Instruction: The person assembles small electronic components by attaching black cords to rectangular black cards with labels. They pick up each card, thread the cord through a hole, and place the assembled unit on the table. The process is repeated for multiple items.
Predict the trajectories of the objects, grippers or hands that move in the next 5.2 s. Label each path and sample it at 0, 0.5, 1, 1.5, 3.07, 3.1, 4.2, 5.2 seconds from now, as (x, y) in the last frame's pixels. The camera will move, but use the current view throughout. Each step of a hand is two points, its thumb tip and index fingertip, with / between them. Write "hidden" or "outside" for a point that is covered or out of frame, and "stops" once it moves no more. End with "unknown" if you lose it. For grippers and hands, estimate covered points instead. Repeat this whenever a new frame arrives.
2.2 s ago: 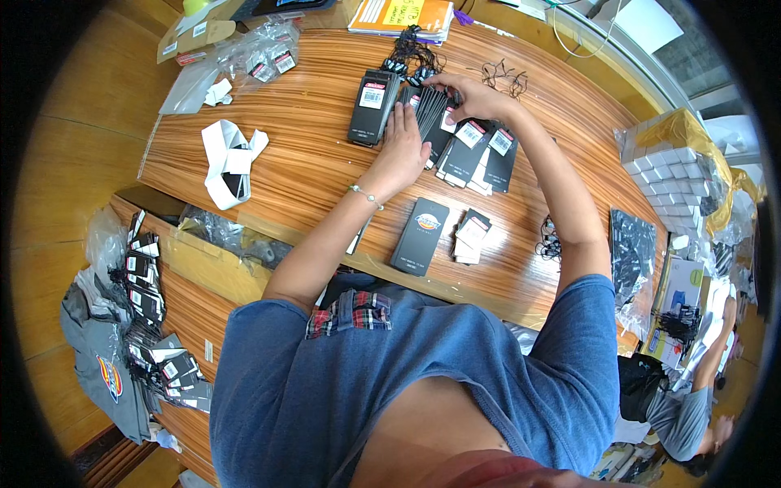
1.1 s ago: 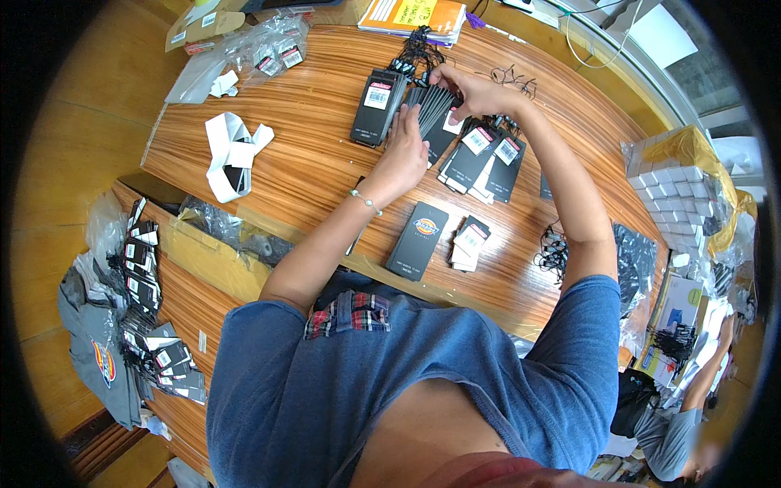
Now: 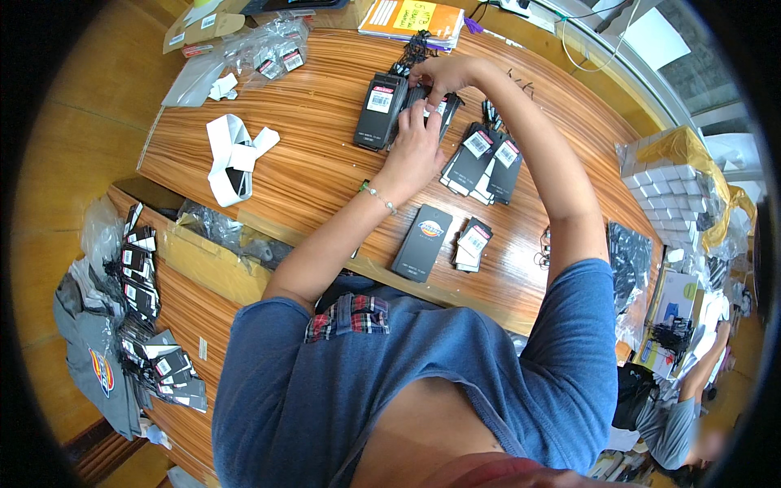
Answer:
stack of black hang tags with cords: (433, 115) (433, 114) (426, 122) (419, 122) (417, 113) stops
left hand: (439, 148)/(439, 117) (436, 146)/(436, 119) (385, 85)/(363, 67) (398, 99)/(399, 93) (423, 147)/(426, 104) (423, 146)/(425, 104) (426, 146)/(424, 101) (486, 152)/(479, 119)
right hand: (431, 108)/(412, 84) (456, 109)/(449, 104) (450, 96)/(437, 98) (438, 78)/(420, 89) (452, 45)/(449, 50) (449, 43)/(446, 47) (458, 70)/(456, 56) (507, 158)/(530, 150)

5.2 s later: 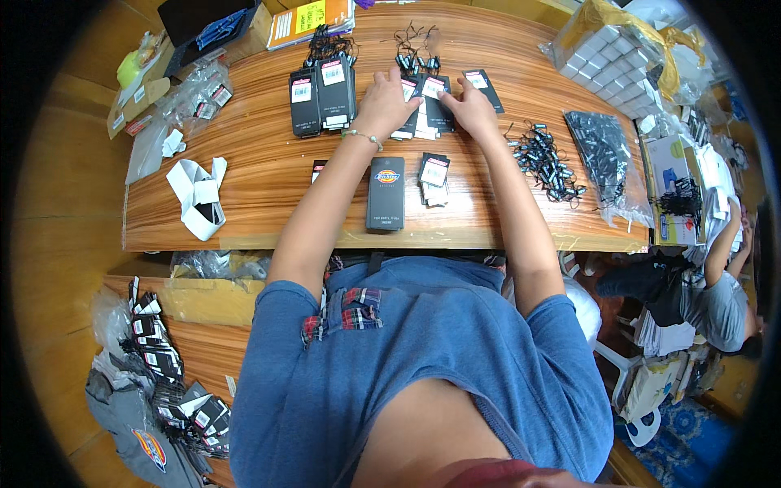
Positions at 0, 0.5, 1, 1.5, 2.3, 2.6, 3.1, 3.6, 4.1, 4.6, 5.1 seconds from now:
black card with barcode label: (483, 90) (483, 90) (483, 91) (484, 88) (464, 169) (432, 177) (416, 188) (421, 196) (441, 204) (446, 199) (510, 167)
black cord with plastic seal: hidden hidden hidden hidden hidden hidden hidden (545, 156) (553, 149) (555, 144) (528, 138)
left hand: (416, 97)/(398, 73) (411, 100)/(398, 75) (396, 114)/(377, 88) (326, 190)/(314, 170) (451, 157)/(449, 148) (425, 169)/(421, 147) (400, 178)/(396, 157) (408, 186)/(405, 167) (433, 191)/(435, 173) (439, 188)/(441, 173) (511, 157)/(516, 148)
right hand: (440, 96)/(460, 82) (427, 99)/(445, 89) (489, 82)/(494, 81) (470, 82)/(479, 77) (465, 168)/(481, 135) (450, 187)/(463, 143) (524, 174)/(524, 170) (543, 151)/(540, 150) (561, 144)/(555, 135) (559, 145)/(558, 129) (550, 145)/(530, 121)

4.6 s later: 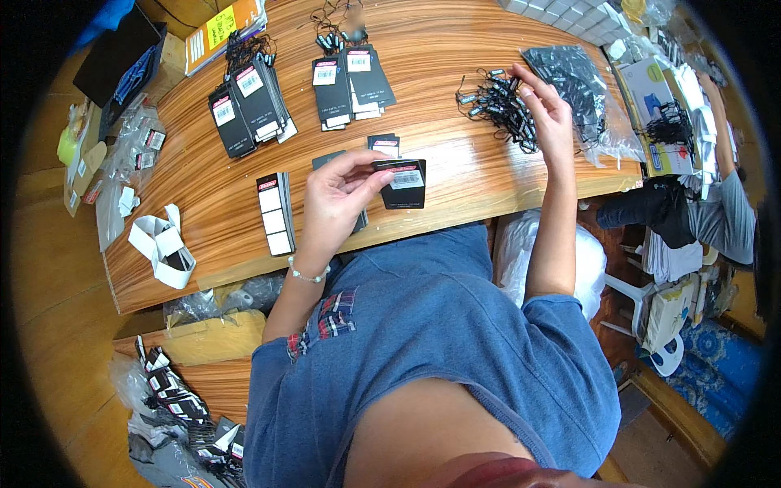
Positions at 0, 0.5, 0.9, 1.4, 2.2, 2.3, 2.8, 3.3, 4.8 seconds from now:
black card with barcode label: (403, 183) (469, 127) (459, 124) (466, 151) (417, 102) (417, 104) (424, 105) (426, 101) (436, 93)
black cord with plastic seal: (517, 89) (481, 93) (500, 99) (478, 116) (451, 111) (445, 106) hidden hidden (442, 133)
left hand: (389, 176)/(388, 158) (467, 118)/(470, 105) (463, 113)/(463, 104) (464, 144)/(467, 136) (409, 99)/(411, 87) (407, 99)/(409, 88) (421, 103)/(419, 90) (424, 105)/(424, 98) (442, 95)/(437, 86)
right hand: (522, 90)/(517, 72) (509, 95)/(479, 71) (517, 84)/(511, 64) (498, 85)/(481, 81) (450, 103)/(450, 111) (444, 102)/(443, 110) (439, 106)/(439, 107) (438, 104)/(443, 108) (449, 100)/(472, 87)

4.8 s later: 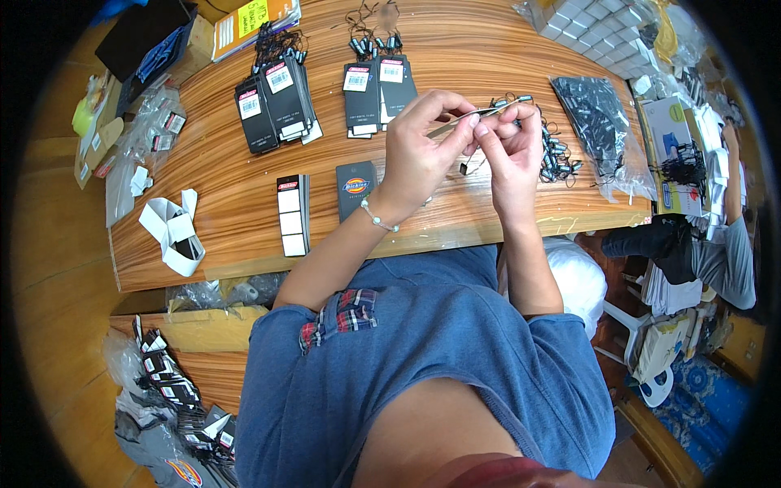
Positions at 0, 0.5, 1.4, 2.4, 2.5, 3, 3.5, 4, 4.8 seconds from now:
black card with barcode label: (467, 118) (486, 112) (434, 101) (460, 148) (469, 148) (491, 63) (492, 65) (479, 94) (455, 89)
black cord with plastic seal: (469, 159) (480, 152) (482, 129) (514, 105) (506, 97) (521, 45) (507, 40) (475, 55) (463, 45)
narrow tag with white panels: (290, 215) (290, 215) (290, 215) (290, 215) (290, 215) (290, 215) (289, 215) (422, 29) outside
left hand: (473, 121)/(470, 111) (479, 135)/(487, 122) (467, 143)/(480, 136) (468, 128)/(471, 102) (465, 125)/(467, 100) (335, 86)/(333, 62) (293, 208)/(277, 170) (419, 17)/outside (438, 18)/outside
right hand: (480, 127)/(503, 117) (492, 120)/(502, 88) (488, 114)/(483, 113) (580, 81)/(573, 62) (565, 68)/(561, 45) (601, 12)/outside outside (452, 10)/(449, 2) (457, 1)/outside

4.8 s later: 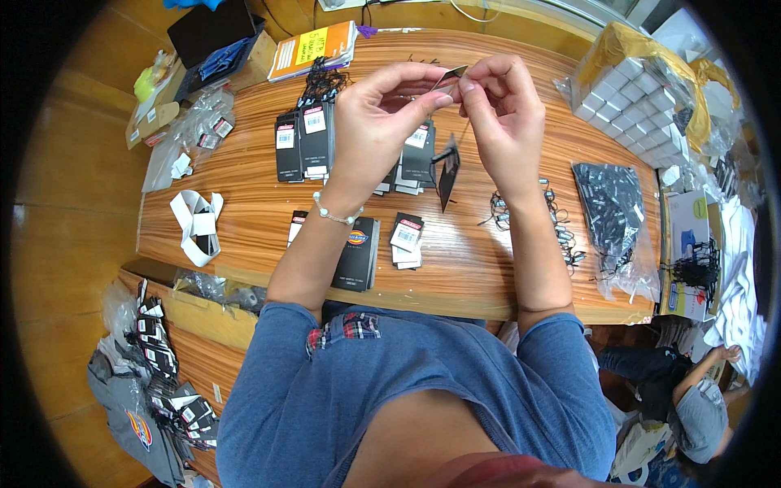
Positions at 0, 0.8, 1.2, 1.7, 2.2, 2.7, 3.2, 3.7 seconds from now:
black card with barcode label: (448, 173) (420, 162) (449, 134) (460, 144) (424, 127) (421, 122) (428, 150) (432, 162)
black cord with plastic seal: (464, 129) (441, 119) (472, 86) (472, 94) (438, 89) (433, 88) (432, 93) (431, 94)
narrow tag with white panels: (447, 81) (388, 71) (386, 89) (409, 112) (433, 138) (418, 122) (437, 154) (442, 167)
left hand: (443, 100)/(439, 71) (432, 104)/(448, 95) (416, 105)/(430, 98) (453, 123)/(446, 107) (427, 100)/(425, 81) (417, 91)/(416, 71) (423, 97)/(426, 78) (422, 95)/(426, 79)
right hand: (466, 83)/(470, 78) (462, 76)/(453, 76) (526, 55)/(512, 53) (525, 61)/(513, 53) (474, 79)/(462, 68) (454, 88)/(457, 82) (444, 89)/(447, 83) (445, 92)/(450, 86)

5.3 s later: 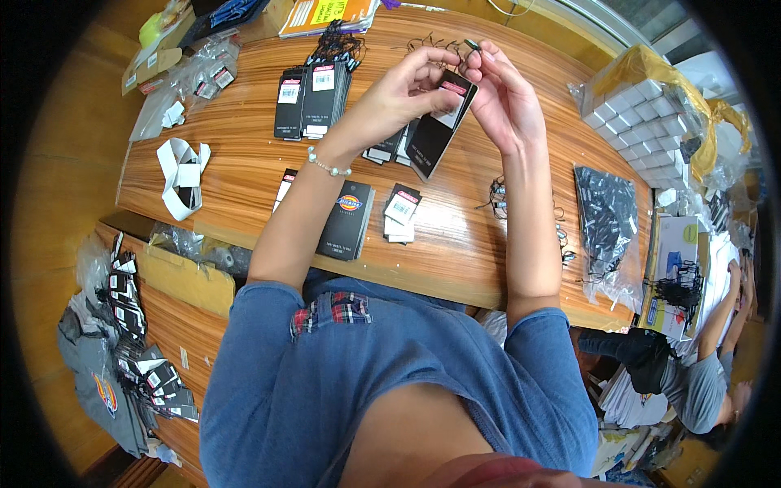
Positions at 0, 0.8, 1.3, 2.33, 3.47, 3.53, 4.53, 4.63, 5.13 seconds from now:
black card with barcode label: (441, 123) (411, 127) (416, 122) (387, 122) stops
black cord with plastic seal: (470, 50) (454, 69) (474, 74) (426, 65) (407, 73) stops
black card with Dickies logo: (345, 220) (345, 220) (345, 220) (345, 220) (345, 220) (345, 220) (346, 217) (344, 213) (372, 217)
small barcode tag: (402, 205) (402, 205) (402, 205) (402, 205) (404, 201) (401, 204) (415, 208) (419, 206) (380, 212)
left hand: (457, 92)/(459, 61) (430, 103)/(433, 91) (420, 98)/(419, 85) (342, 155)/(339, 122) (287, 206)/(296, 166) (287, 203)/(293, 162) (342, 212)/(349, 174) (343, 206)/(347, 177) (367, 202)/(374, 172)
right hand: (495, 53)/(480, 43) (468, 58)/(471, 55) (537, 54)/(528, 43) (450, 32)/(443, 28) (409, 215)/(420, 190) (410, 211)/(422, 186) (419, 210)/(423, 189) (421, 206)/(425, 185) (427, 207)/(435, 185)

